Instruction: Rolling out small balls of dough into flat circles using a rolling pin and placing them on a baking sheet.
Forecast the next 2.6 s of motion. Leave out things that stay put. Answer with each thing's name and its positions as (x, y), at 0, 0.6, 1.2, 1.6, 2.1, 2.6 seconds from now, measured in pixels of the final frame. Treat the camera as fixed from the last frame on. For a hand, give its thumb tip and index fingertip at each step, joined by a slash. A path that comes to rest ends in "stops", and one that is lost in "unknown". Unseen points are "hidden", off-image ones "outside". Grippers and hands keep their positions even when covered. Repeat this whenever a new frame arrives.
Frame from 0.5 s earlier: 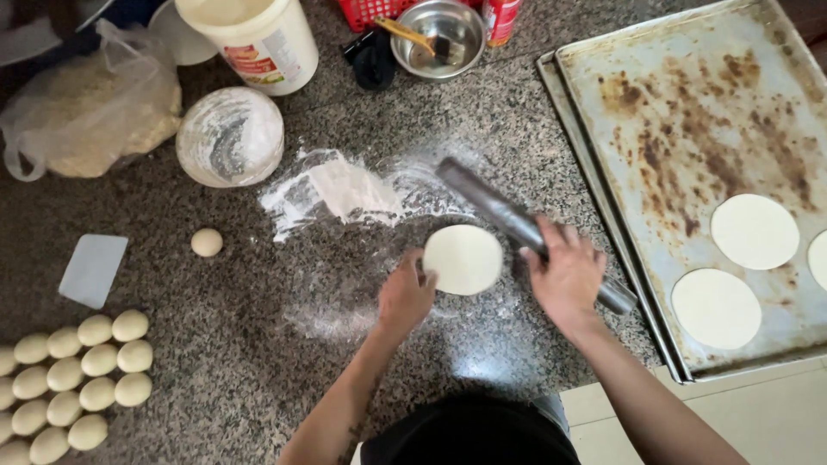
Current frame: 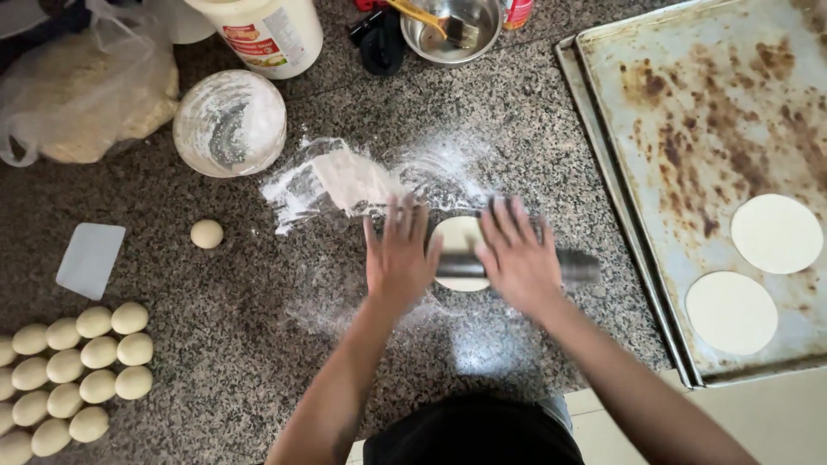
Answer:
dark metal rolling pin: (491, 265) (489, 251) (543, 271) (590, 246) (499, 281) (490, 241)
flat round dough circle: (461, 254) (469, 258) (473, 259) (488, 274) (468, 257) (463, 247)
left hand: (444, 236)/(423, 204) (450, 217)/(424, 173) (440, 268)/(429, 235) (502, 264)/(485, 256) (440, 286)/(430, 252) (441, 195)/(424, 164)
right hand: (473, 243)/(481, 212) (473, 209)/(492, 174) (531, 286)/(541, 255) (570, 263)/(595, 232) (492, 300)/(488, 272) (474, 195)/(494, 165)

